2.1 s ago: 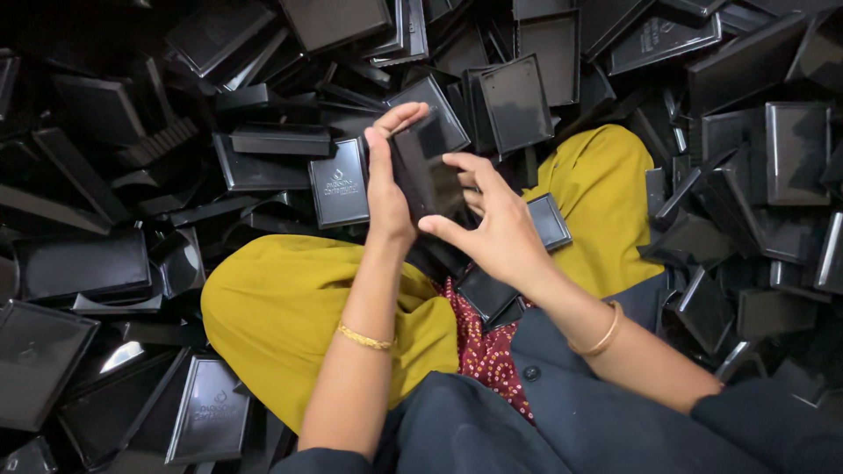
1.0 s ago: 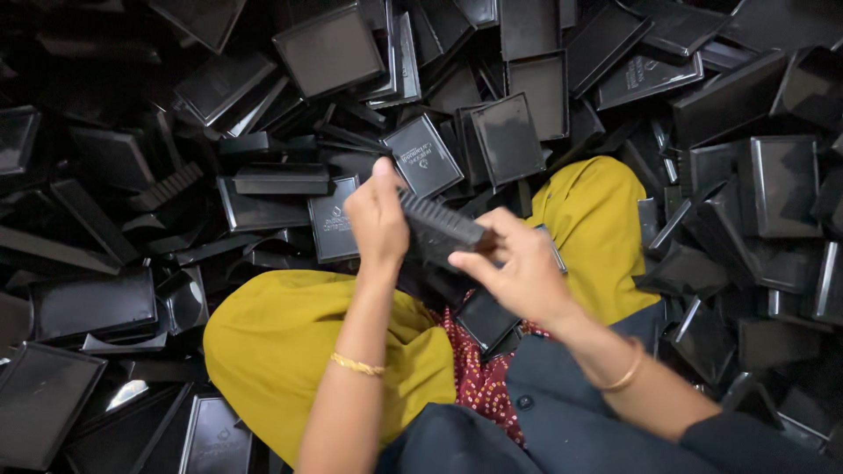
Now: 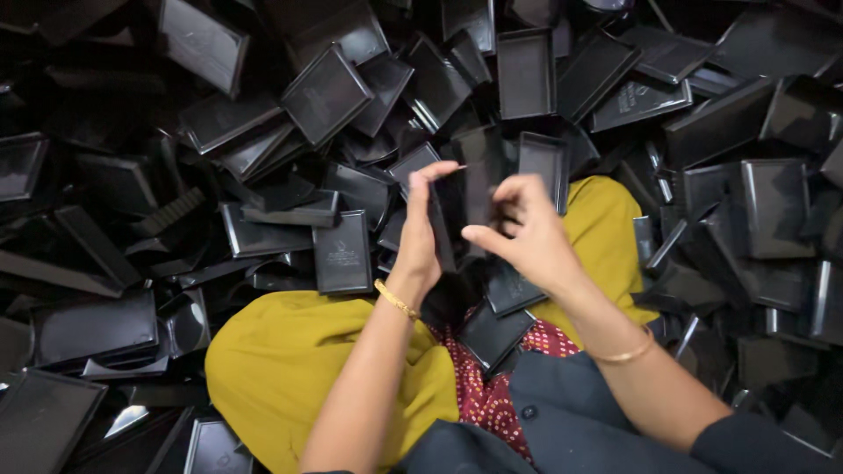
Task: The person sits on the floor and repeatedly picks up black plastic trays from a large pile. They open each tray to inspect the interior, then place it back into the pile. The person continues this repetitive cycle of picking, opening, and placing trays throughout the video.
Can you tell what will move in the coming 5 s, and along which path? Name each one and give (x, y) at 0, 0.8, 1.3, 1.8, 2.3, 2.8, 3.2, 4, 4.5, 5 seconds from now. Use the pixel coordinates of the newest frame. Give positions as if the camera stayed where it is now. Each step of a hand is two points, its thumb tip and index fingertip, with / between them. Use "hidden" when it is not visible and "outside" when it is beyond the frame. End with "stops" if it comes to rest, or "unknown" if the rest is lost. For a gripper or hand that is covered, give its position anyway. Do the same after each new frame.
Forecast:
black plastic tray: (445, 217) (431, 235) hidden hidden hidden hidden hidden hidden hidden hidden
black ribbed plastic lid: (479, 184) (444, 220) hidden hidden hidden hidden hidden hidden hidden hidden
black plastic tray: (419, 171) (419, 171) (435, 160) (436, 151) (418, 141) (429, 187) (436, 218) hidden hidden hidden
black ribbed plastic lid: hidden (478, 147) (478, 147) (513, 138) (448, 185) (452, 175) (449, 198) hidden hidden hidden
black plastic tray: (327, 95) (327, 95) (327, 95) (327, 95) (327, 95) (327, 95) (327, 95) (399, 143) (425, 181) (432, 183)
black ribbed plastic lid: hidden hidden hidden hidden hidden hidden hidden hidden (484, 126) (460, 173)
left hand: (422, 178)/(455, 163) (388, 149)/(397, 176) (450, 159)/(411, 123) (404, 129)/(401, 109) (368, 124)/(398, 91) (381, 142)/(436, 115) (394, 130)/(401, 163) (370, 116)/(350, 68) (392, 124)/(432, 108) (407, 125)/(443, 105)
right hand: (480, 233)/(507, 187) (458, 248)/(471, 219) (652, 73)/(673, 45) (528, 141)/(537, 102) (448, 224)/(481, 137) (456, 218)/(487, 136) (460, 237)/(457, 208) (562, 58)/(586, 23) (487, 155)/(506, 110) (466, 205)/(477, 133)

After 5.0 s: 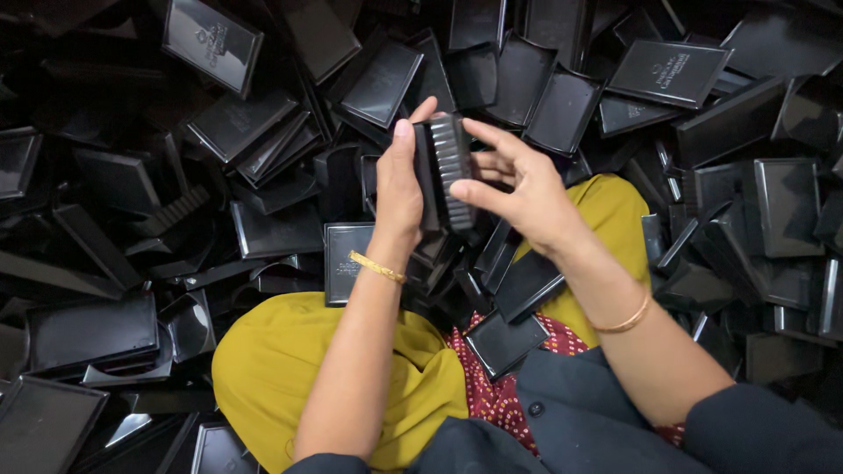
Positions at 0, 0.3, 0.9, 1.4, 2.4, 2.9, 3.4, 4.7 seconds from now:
black plastic tray: hidden hidden (428, 175) (369, 161) (426, 182) (463, 189) hidden hidden
black ribbed plastic lid: (472, 76) (472, 76) (472, 76) (467, 71) (443, 181) (474, 174) hidden hidden
black plastic tray: hidden hidden hidden hidden (438, 102) (438, 102) (450, 144) (543, 235)
left hand: (402, 124)/(436, 105) (401, 130)/(444, 129) (416, 136)/(399, 124) (357, 161)/(352, 102) (393, 137)/(429, 118) (436, 126)/(424, 139) (436, 157)/(462, 107) (523, 175)/(553, 156)
right hand: (459, 202)/(469, 133) (459, 206)/(451, 158) (699, 67)/(693, 58) (452, 87)/(469, 62) (442, 234)/(456, 165) (517, 189)/(527, 171) (712, 195)/(704, 179) (570, 269)/(583, 228)

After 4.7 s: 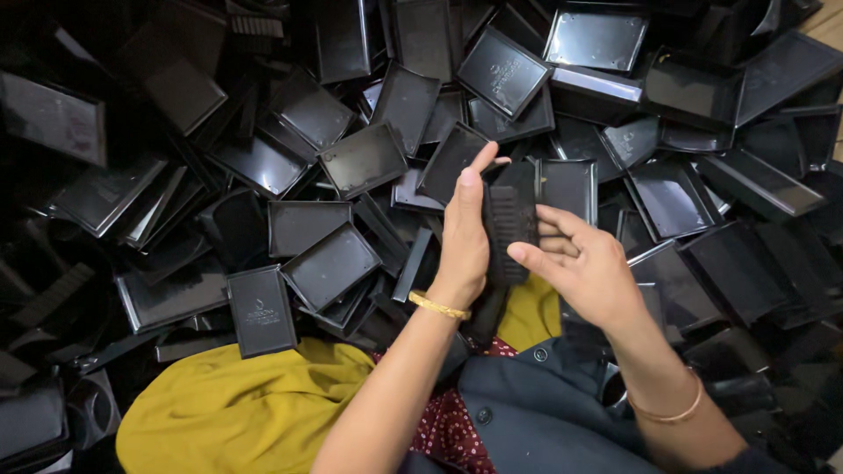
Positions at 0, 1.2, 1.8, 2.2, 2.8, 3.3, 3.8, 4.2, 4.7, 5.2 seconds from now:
black plastic tray: hidden (445, 213) (461, 239) hidden hidden hidden hidden hidden hidden hidden
black plastic tray: hidden hidden hidden hidden hidden hidden hidden hidden (336, 178) (358, 235)
black ribbed plastic lid: hidden hidden hidden hidden hidden hidden hidden hidden (450, 123) (384, 238)
left hand: (468, 173)/(497, 148) (397, 169)/(433, 144) (446, 171)/(415, 197) (392, 164)/(361, 127) (424, 296)/(423, 275) (453, 217)/(444, 188) (408, 164)/(402, 131) (189, 240)/(184, 215) (306, 215)/(306, 175) (312, 185)/(358, 165)
right hand: (533, 256)/(541, 212) (487, 238)/(507, 196) (488, 258)/(482, 233) (686, 65)/(691, 41) (384, 197)/(358, 152) (548, 119)/(539, 72) (463, 175)/(483, 107) (415, 262)/(399, 196) (466, 164)/(467, 132) (398, 264)/(392, 196)

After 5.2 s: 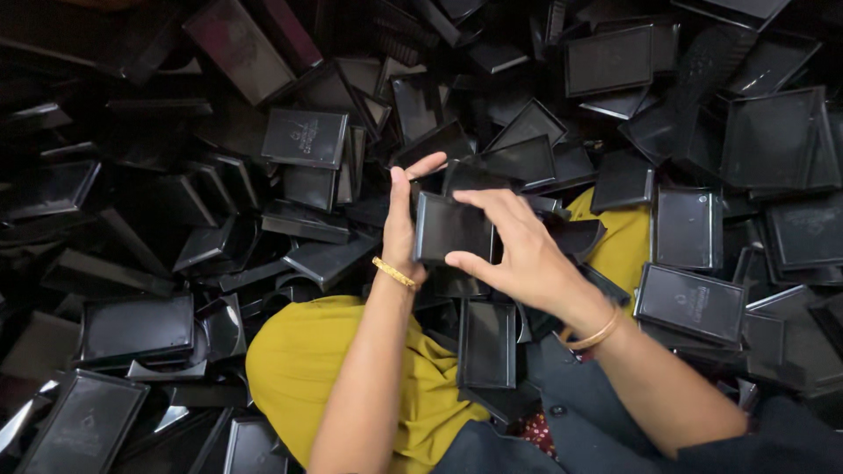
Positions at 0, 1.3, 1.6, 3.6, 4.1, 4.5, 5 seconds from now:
black plastic tray: (424, 224) (445, 256) hidden hidden hidden hidden hidden
left hand: (391, 168)/(435, 156) (395, 180)/(412, 204) (364, 166)/(383, 156) unknown
right hand: (463, 259)/(470, 192) (471, 271)/(486, 240) (626, 208)/(647, 181) outside (527, 219)/(529, 173) (488, 226)/(491, 195) (480, 222)/(476, 202)

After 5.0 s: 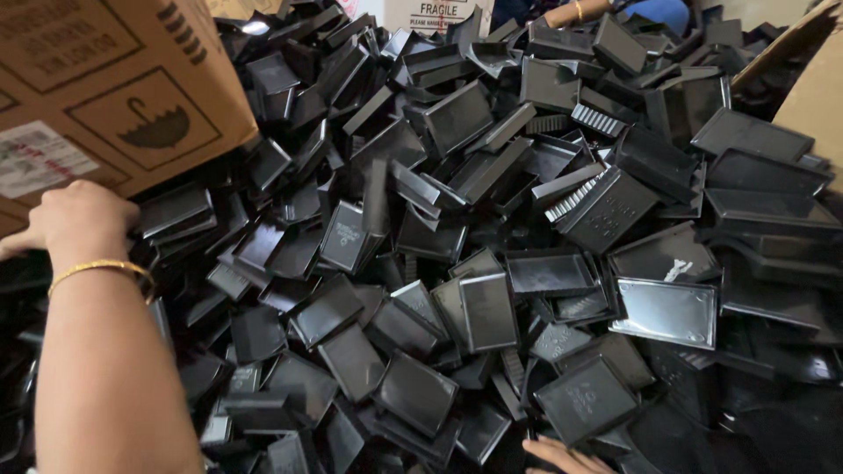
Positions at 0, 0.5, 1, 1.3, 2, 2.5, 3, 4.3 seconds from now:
brown cardboard box: (112, 92) (95, 181) (95, 181) (95, 181) (95, 181) hidden hidden hidden
black ribbed plastic lid: hidden hidden hidden hidden hidden (384, 470) outside outside
left hand: (136, 213)/(87, 199) (215, 275)/(192, 263) (246, 311)/(214, 309) (276, 338)/(269, 320) (332, 362)/(317, 329) outside/(336, 444) outside outside
right hand: outside/(515, 450) outside/(531, 456) (356, 302)/(374, 280) (325, 270)/(366, 272) (345, 352)/(366, 326) outside/(377, 446) outside outside

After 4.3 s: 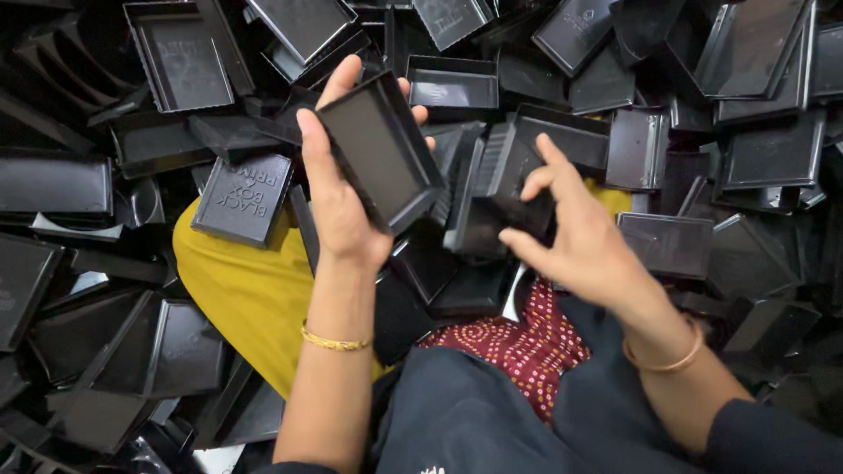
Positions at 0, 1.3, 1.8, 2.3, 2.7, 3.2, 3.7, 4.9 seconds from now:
black plastic tray: hidden (447, 121) (459, 103) (459, 94) hidden hidden hidden hidden
black ribbed plastic lid: hidden (500, 116) (487, 105) (472, 73) hidden hidden hidden hidden
black plastic tray: hidden hidden hidden hidden hidden (381, 40) (382, 56) (425, 74)
black ribbed plastic lid: hidden hidden hidden hidden hidden (437, 162) (417, 43) (439, 50)
left hand: (294, 119)/(354, 75) (395, 53)/(465, 32) (421, 32)/(475, 33) (442, 0)/(409, 33) (456, 90)/(416, 57) (399, 77)/outside outside outside/(381, 20)
right hand: (529, 226)/(552, 186) (483, 179)/(550, 62) (482, 165)/(517, 65) (503, 116)/(520, 62) unknown

